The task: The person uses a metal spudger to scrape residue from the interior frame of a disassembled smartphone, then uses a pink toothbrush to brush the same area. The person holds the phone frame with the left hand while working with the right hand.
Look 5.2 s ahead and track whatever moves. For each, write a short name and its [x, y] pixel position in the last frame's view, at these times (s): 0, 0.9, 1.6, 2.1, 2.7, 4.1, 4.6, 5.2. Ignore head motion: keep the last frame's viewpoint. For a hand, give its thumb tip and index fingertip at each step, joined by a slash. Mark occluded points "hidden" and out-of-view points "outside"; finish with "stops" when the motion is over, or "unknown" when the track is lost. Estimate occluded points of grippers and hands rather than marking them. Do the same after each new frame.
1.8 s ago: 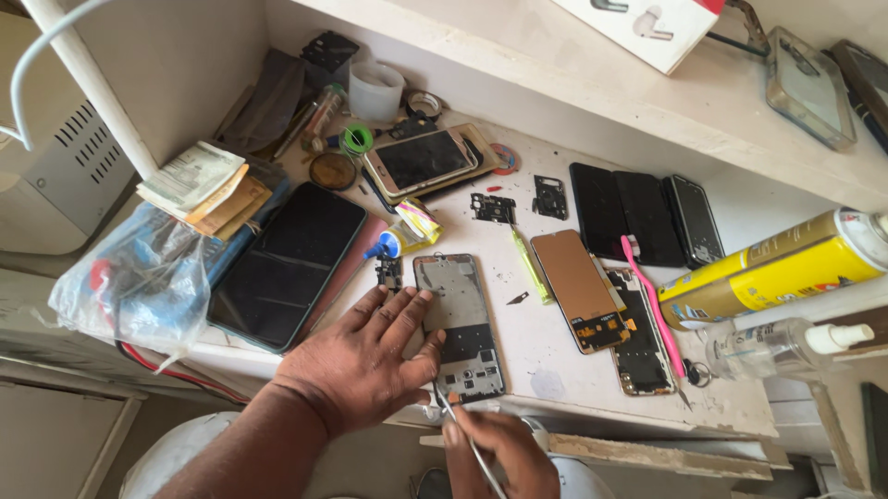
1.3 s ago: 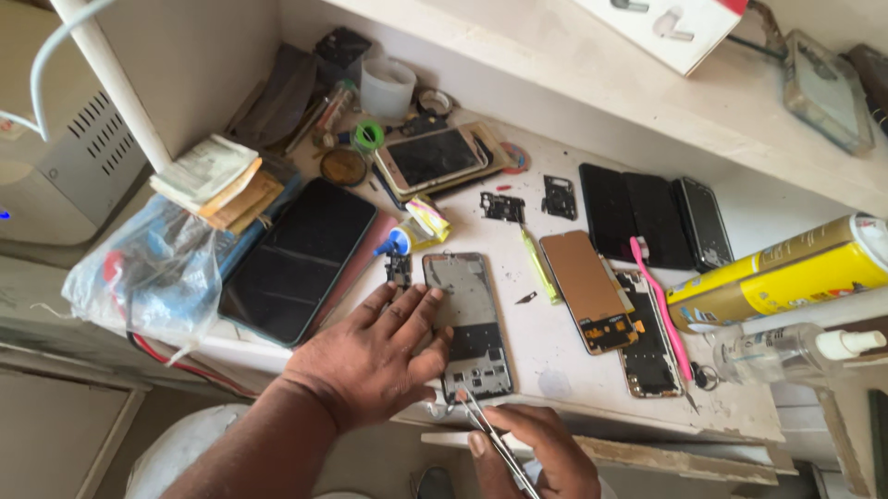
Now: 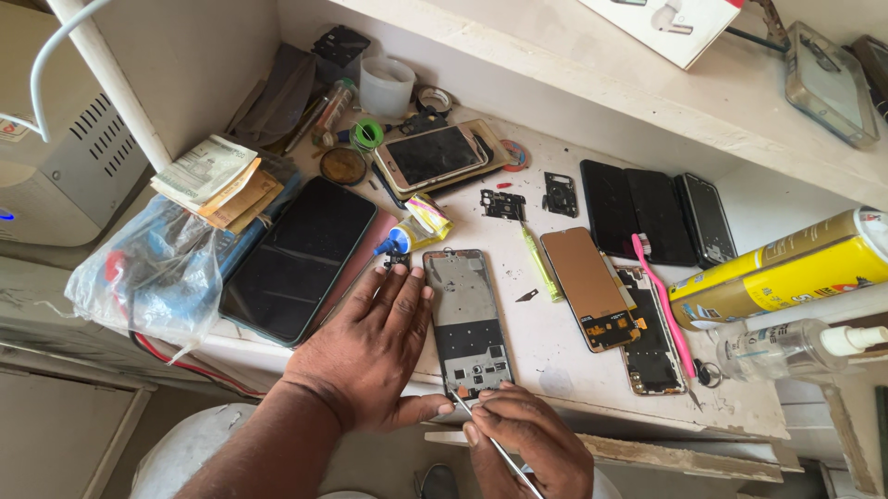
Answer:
gray smartphone inner frame: [468, 324] [466, 325] [457, 307] [457, 314] [460, 312] [450, 321] [451, 320] [462, 319]
metal tweezer-style spudger: [498, 446] [491, 442] [470, 358] [492, 363] [492, 361] [472, 331] [479, 305] [462, 218]
right hand: [470, 423]/[478, 413] [461, 413]/[471, 405] [447, 337]/[455, 332] [459, 344]/[461, 338] [458, 343]/[461, 338] [446, 315]/[453, 308] [448, 294]/[453, 293] [439, 237]/[441, 237]

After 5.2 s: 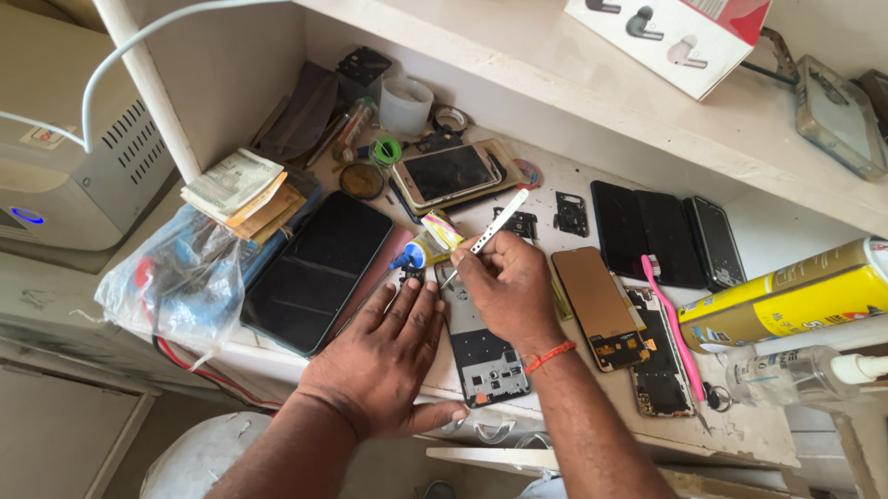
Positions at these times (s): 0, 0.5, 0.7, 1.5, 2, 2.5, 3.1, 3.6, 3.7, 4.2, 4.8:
gray smartphone inner frame: [479, 337] [478, 342] [478, 343] [479, 333] [479, 332] [484, 332] [490, 344] [484, 340] [482, 335] [487, 326] [494, 314]
metal tweezer-style spudger: [484, 238] [488, 232] [493, 233] [609, 235] [588, 293] [597, 284] stops
pink toothbrush: [674, 324] [674, 324] [674, 324] [674, 324] [674, 324] [677, 306] [737, 324] [526, 304] [531, 286] [495, 270] [464, 325]
left hand: [462, 409]/[435, 298] [460, 419]/[454, 309] [458, 420]/[455, 311] [459, 409]/[451, 307] [456, 404]/[450, 308] [459, 403]/[451, 308] [467, 429]/[452, 329] [467, 427]/[456, 327] [466, 424]/[456, 322] [464, 422]/[449, 319] [458, 413]/[443, 323]
right hand: [458, 254]/[459, 255] [459, 248]/[460, 250] [464, 241]/[465, 248] [580, 257]/[568, 278] [564, 315]/[571, 323] [674, 326]/[674, 318] [734, 373]/[724, 368] [498, 344]/[522, 356] [493, 329]/[521, 349] [513, 317]/[528, 313] [511, 346]/[505, 325]

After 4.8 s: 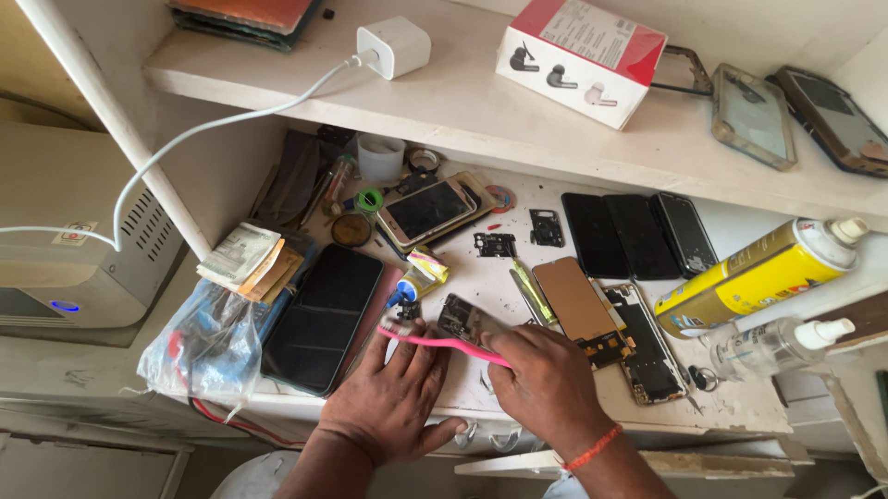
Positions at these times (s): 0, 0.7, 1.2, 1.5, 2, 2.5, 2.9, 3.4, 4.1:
gray smartphone inner frame: [479, 333] [481, 359] [483, 378] [480, 387] [487, 389] stops
pink toothbrush: [455, 345] [546, 298] [535, 318] [497, 317] [464, 274] [449, 246] [515, 334] [498, 331] [556, 452]
left hand: [461, 422]/[439, 345] [459, 423]/[436, 341] [469, 445]/[433, 323] [468, 427]/[440, 325] [470, 429]/[448, 327] [470, 427]/[446, 328] [467, 426]/[442, 328] [470, 454]/[452, 338] [458, 432]/[472, 349]
right hand: [497, 358]/[489, 341] [533, 323]/[538, 314] [491, 361]/[493, 369] [484, 352]/[505, 378] [466, 306]/[475, 306] [458, 276]/[470, 289] [509, 368]/[523, 383] [503, 354]/[531, 379] [587, 481]/[568, 437]

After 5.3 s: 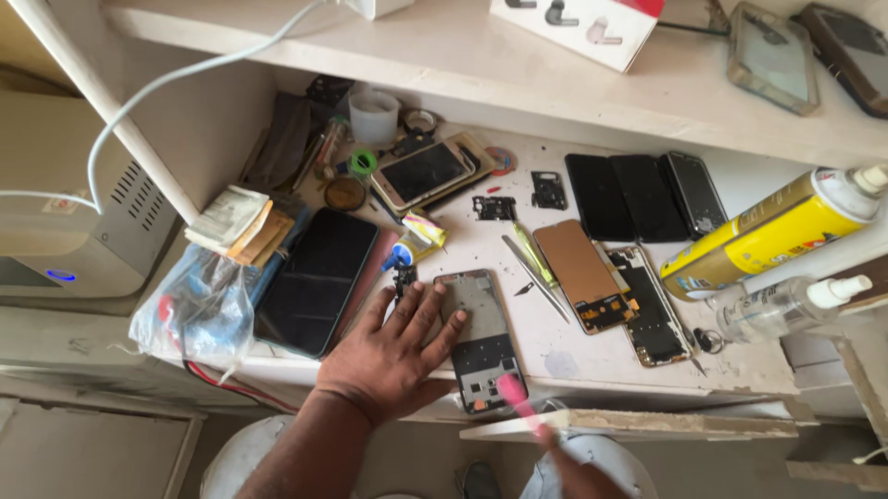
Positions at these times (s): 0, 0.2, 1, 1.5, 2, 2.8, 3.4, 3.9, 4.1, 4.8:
pink toothbrush: [544, 432] [561, 411] [522, 311] [515, 314] [507, 312] [479, 321] [508, 313] [510, 317] [490, 326] [507, 323]
left hand: [450, 389]/[460, 312] [450, 386]/[457, 311] [449, 387]/[460, 314] [446, 386]/[459, 313] [445, 386]/[456, 313] [447, 386]/[445, 321] [428, 395]/[443, 325] [458, 426]/[440, 319] [460, 425]/[441, 319] [457, 419]/[442, 323]
right hand: [562, 445]/[544, 398] [566, 439]/[548, 391] [537, 350]/[523, 300] [530, 350]/[515, 301] [508, 354]/[495, 298] [498, 359]/[477, 306] [522, 350]/[502, 305] [524, 346]/[499, 304] [522, 353]/[493, 308] [523, 355]/[495, 309]

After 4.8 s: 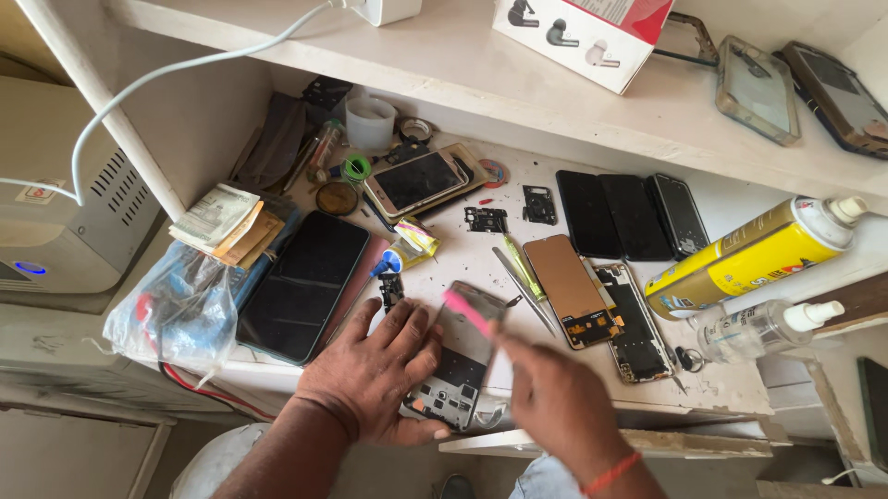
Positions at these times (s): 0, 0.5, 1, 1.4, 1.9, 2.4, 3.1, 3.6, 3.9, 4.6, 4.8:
pink toothbrush: [497, 334] [478, 341] [509, 336] [491, 364] [473, 432] [486, 435] [488, 444] [515, 446] [520, 442] [521, 336] [487, 326]
left hand: [443, 431]/[432, 332] [444, 431]/[435, 333] [443, 429]/[434, 331] [451, 434]/[428, 308] stops
right hand: [512, 367]/[486, 320] [508, 376]/[479, 322] [520, 369]/[498, 323] [510, 403]/[489, 351] [516, 462]/[474, 409] [531, 470]/[479, 416] [534, 485]/[495, 436] [550, 475]/[521, 434] [549, 472]/[525, 439] [544, 371]/[529, 319] [510, 363]/[495, 307]

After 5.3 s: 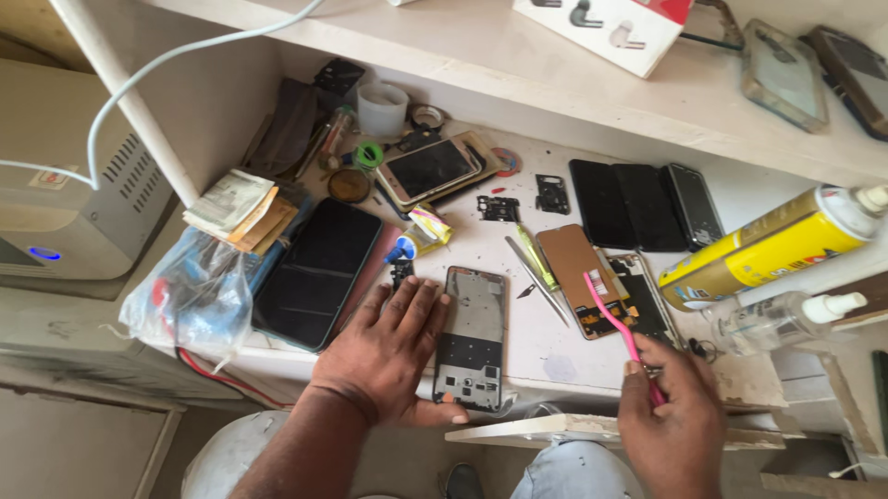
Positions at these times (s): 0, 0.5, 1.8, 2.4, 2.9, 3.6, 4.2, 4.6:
metal tweezer-style spudger: [537, 280] [537, 280] [513, 400] [565, 337] [488, 288] [511, 261] [502, 279] [526, 263]
pink toothbrush: [626, 333] [632, 295] stops
left hand: [465, 418]/[438, 294] [468, 415]/[439, 290] [465, 413]/[445, 308] [459, 416]/[448, 318] [454, 422]/[457, 325] stops
right hand: [637, 366]/[642, 337] [597, 312]/[615, 316] [499, 367]/[488, 338] [523, 300]/[523, 271] [479, 284]/[445, 267] [503, 258]/[469, 245] [496, 271]/[458, 259] [514, 260]/[478, 242]

